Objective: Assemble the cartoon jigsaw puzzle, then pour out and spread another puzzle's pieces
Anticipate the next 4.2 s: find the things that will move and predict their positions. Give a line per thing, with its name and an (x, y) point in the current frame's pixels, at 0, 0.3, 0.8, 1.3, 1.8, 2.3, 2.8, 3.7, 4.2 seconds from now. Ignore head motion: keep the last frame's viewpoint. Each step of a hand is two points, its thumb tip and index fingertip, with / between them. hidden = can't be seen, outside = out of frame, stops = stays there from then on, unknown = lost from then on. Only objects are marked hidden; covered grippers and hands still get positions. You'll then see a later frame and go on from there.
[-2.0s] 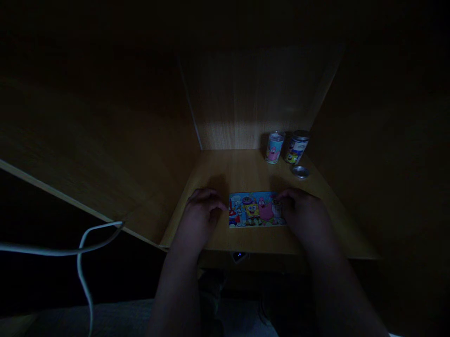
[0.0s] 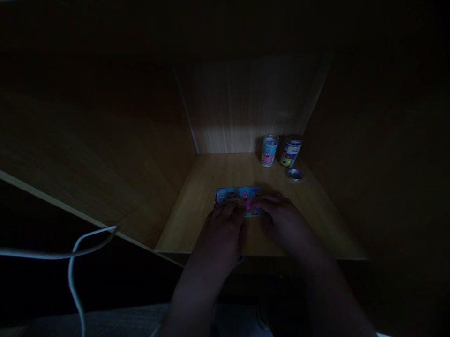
assembled cartoon jigsaw puzzle: (238, 200) (232, 193) (231, 171) (232, 163) stops
dark blue and yellow puzzle can: (290, 152) (290, 152) (290, 152) (290, 152) (297, 151) (307, 153) (254, 194) (239, 209) (243, 212)
round silver can lid: (295, 139) (295, 139) (295, 139) (295, 139) (278, 153) (258, 171) (231, 193) (256, 208) (255, 209)
left hand: (244, 225)/(252, 209) (240, 216)/(239, 198) (242, 188)/(239, 174) (269, 167)/(270, 162) (300, 153)/(302, 140) (310, 160)/(315, 142) (242, 194)/(231, 177) (236, 212)/(244, 194) (243, 220)/(247, 195)
right hand: (269, 215)/(247, 209) (268, 210)/(252, 205) (269, 210)/(256, 209) (270, 206)/(260, 207) (270, 206)/(259, 204) (271, 204)/(262, 204) (283, 191)/(288, 182) (254, 213)/(253, 206) (250, 211)/(251, 206)

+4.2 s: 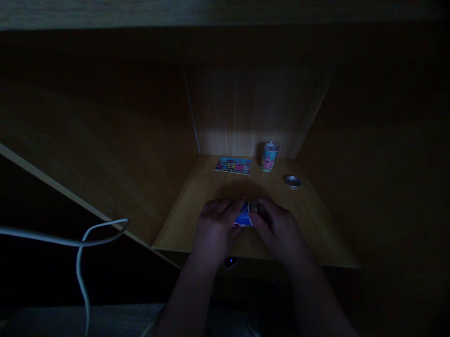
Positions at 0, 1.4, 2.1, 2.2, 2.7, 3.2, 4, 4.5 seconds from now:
dark blue and yellow puzzle can: (243, 214) (265, 232) (251, 249) (242, 263) (215, 239) (236, 219) (228, 212) (240, 207)
round silver can lid: (254, 212) hidden (263, 240) (255, 252) (267, 228) (281, 205) (292, 188) (299, 185)
left hand: (241, 222)/(247, 198) (254, 239)/(260, 213) (256, 270)/(264, 249) (254, 294)/(257, 269) (225, 274)/(227, 230) (234, 226)/(240, 201) (240, 221)/(230, 198) (240, 221)/(233, 201)
right hand: (249, 214)/(251, 208) (269, 207)/(268, 229) (258, 239)/(254, 232) (245, 267)/(243, 242) (261, 242)/(259, 221) (284, 208)/(288, 209) (288, 200)/(289, 201) (275, 199)/(273, 199)

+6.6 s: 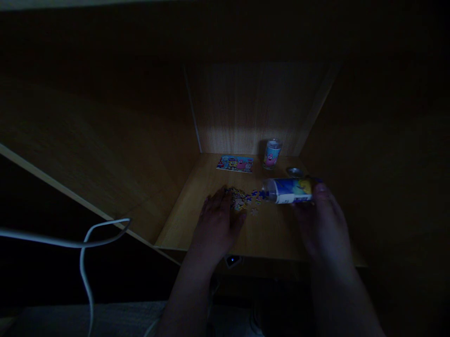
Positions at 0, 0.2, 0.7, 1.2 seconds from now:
dark blue and yellow puzzle can: (290, 191) (294, 192) (281, 191) (283, 198)
pile of loose puzzle pieces: (246, 198) (244, 198) (236, 198) (240, 201)
left hand: (243, 214)/(234, 194) (243, 213)/(235, 194) (219, 272)/(225, 274) (226, 272)/(232, 276)
right hand: (318, 185)/(310, 178) (321, 184)/(310, 180) (283, 198)/(298, 174) (275, 215)/(284, 180)

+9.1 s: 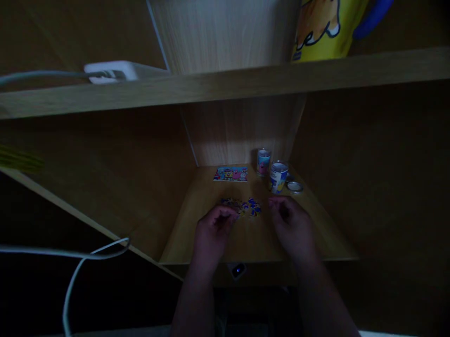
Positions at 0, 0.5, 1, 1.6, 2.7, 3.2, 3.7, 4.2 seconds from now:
small blue jigsaw piece: hidden (242, 213) (244, 217) (247, 222) hidden hidden hidden hidden
left hand: (233, 215)/(235, 217) (237, 216)/(237, 217) (242, 221)/(245, 222) (248, 229)/(253, 220) (225, 214)/(226, 210) (226, 216)/(228, 213) stops
right hand: (272, 203)/(270, 202) (252, 217)/(249, 215) (248, 219)/(245, 221) (250, 219)/(246, 225) (270, 209)/(266, 205) (255, 218)/(254, 210) (257, 215)/(257, 203) (274, 207)/(271, 198)

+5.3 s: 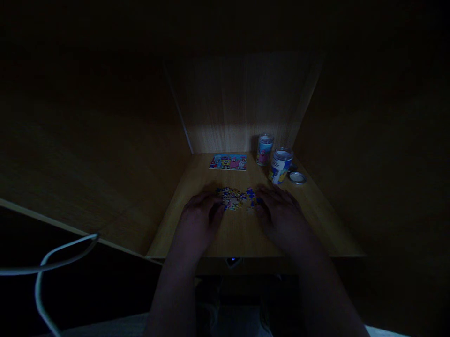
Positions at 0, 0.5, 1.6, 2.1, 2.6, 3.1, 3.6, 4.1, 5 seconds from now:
left hand: (221, 206)/(224, 203) (221, 206)/(224, 203) (211, 202)/(218, 195) (211, 201)/(213, 198) (216, 204)/(219, 200) (242, 217)/(246, 216) (238, 215)/(242, 213) (192, 204)/(198, 202) (208, 211)/(217, 209)
right hand: (260, 206)/(255, 192) (256, 207)/(257, 192) (257, 206)/(260, 192) (258, 206)/(259, 191) (256, 208)/(251, 193) (245, 215)/(242, 217) (250, 210)/(248, 215) (286, 197)/(285, 200) (265, 206)/(259, 193)

